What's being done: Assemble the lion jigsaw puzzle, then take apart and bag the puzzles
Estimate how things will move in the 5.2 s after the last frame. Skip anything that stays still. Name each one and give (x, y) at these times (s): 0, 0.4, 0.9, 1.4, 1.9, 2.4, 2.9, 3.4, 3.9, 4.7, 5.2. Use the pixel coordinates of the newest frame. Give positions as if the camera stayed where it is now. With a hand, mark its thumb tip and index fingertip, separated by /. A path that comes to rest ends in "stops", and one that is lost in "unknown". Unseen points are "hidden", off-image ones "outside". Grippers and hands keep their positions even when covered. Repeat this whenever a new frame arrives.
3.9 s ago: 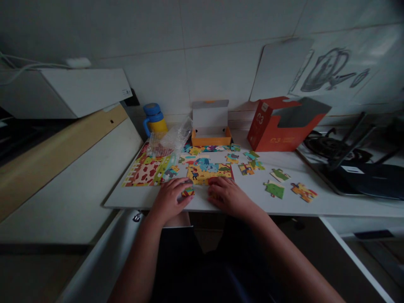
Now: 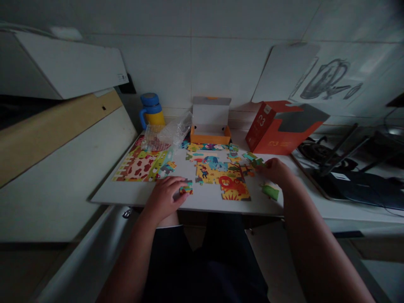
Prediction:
green and yellow puzzle piece: (259, 165) (225, 178) (200, 186) stops
left hand: (185, 193)/(188, 188) (186, 194)/(188, 187) (186, 193)/(188, 187) (186, 193)/(188, 188) (186, 196)/(189, 191) (189, 199)/(187, 182) (188, 200)/(187, 183) (190, 201)/(188, 184) (192, 199)/(191, 183) stops
right hand: (255, 167)/(264, 168) (230, 178)/(232, 174) (205, 190)/(206, 184) (201, 200)/(198, 193) stops

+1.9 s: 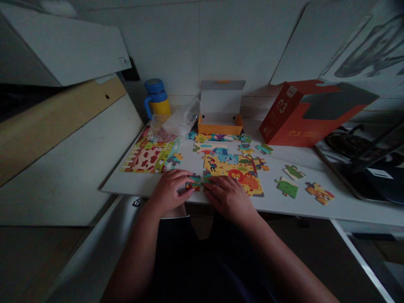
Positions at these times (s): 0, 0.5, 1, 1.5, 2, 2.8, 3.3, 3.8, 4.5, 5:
left hand: (193, 189)/(196, 184) (196, 192)/(194, 174) (195, 192)/(194, 176) (197, 194)/(195, 176) (199, 192)/(198, 175) (200, 192)/(199, 176) (199, 189)/(201, 181) (199, 192)/(200, 185) stops

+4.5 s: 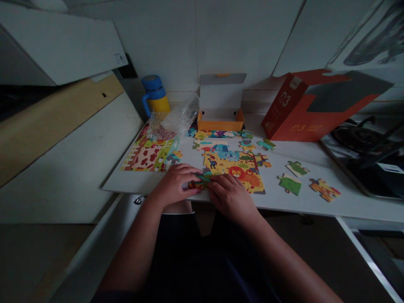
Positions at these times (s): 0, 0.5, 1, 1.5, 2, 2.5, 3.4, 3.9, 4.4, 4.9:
teal and green puzzle piece: (266, 145) (266, 145) (266, 145) (266, 145) (266, 145) (266, 145) (266, 145) (268, 143) (257, 150) (245, 158)
left hand: (198, 190)/(200, 183) (198, 190)/(201, 182) (198, 188)/(201, 182) (200, 187)/(202, 182) (198, 189)/(199, 180) (195, 184)/(199, 177) stops
right hand: (211, 192)/(208, 188) (212, 192)/(208, 188) (211, 192)/(209, 189) (211, 192)/(208, 188) (211, 192)/(208, 188) (210, 191)/(208, 188) (214, 192)/(211, 187) (265, 147)/(275, 147) unknown

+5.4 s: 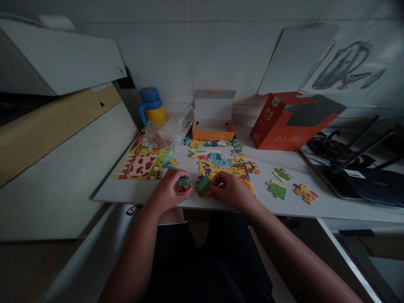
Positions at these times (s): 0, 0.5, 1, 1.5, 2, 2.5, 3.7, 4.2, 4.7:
teal corner puzzle piece with orange plant: (185, 183) (184, 182) (179, 188) (178, 191) stops
teal and green puzzle piece: (203, 186) (197, 189) (195, 189) (191, 190) stops
left hand: (189, 188)/(190, 179) (187, 187)/(187, 177) (184, 192)/(186, 184) (183, 195)/(184, 188) (183, 196)/(183, 189) stops
right hand: (211, 188)/(213, 186) (203, 188)/(207, 187) (194, 198)/(197, 190) (192, 200)/(193, 192) (193, 197)/(191, 190) (192, 199)/(193, 191) (194, 197)/(195, 188) (194, 197)/(196, 193) (194, 197)/(196, 194)

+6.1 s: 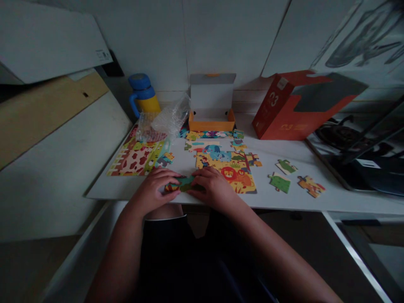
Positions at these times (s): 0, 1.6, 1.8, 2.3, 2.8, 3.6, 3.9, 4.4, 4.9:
blue, gray and yellow edge puzzle piece: (165, 160) (165, 160) (165, 160) (165, 157) (169, 157) (179, 168) stops
left hand: (178, 190)/(180, 186) (179, 188)/(183, 186) (177, 185)/(180, 184) (169, 161)/(162, 157) (173, 152)/(168, 153) (179, 166)/(178, 162) (178, 164)/(175, 162) (178, 167)/(178, 160) (179, 170)/(179, 161)
right hand: (190, 192)/(192, 188) (192, 192)/(196, 187) (192, 192)/(196, 186) (193, 192)/(196, 188) (193, 191)/(195, 188) (193, 190)/(196, 188) (193, 190)/(195, 188) (231, 144)/(241, 143) (233, 146)/(247, 146)

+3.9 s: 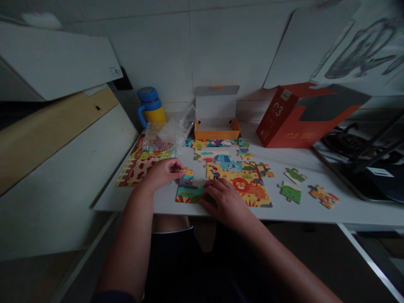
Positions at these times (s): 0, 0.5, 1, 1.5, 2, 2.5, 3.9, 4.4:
blue and yellow puzzle piece: (244, 153) (244, 153) (243, 154) (243, 148) (219, 156) (198, 178) stops
right hand: (202, 201)/(204, 198) (238, 152)/(248, 151) (240, 155)/(253, 154) (240, 154)/(246, 145) (217, 158)/(218, 153) (199, 174)/(199, 171) (196, 186)/(194, 175) (195, 187)/(193, 174)

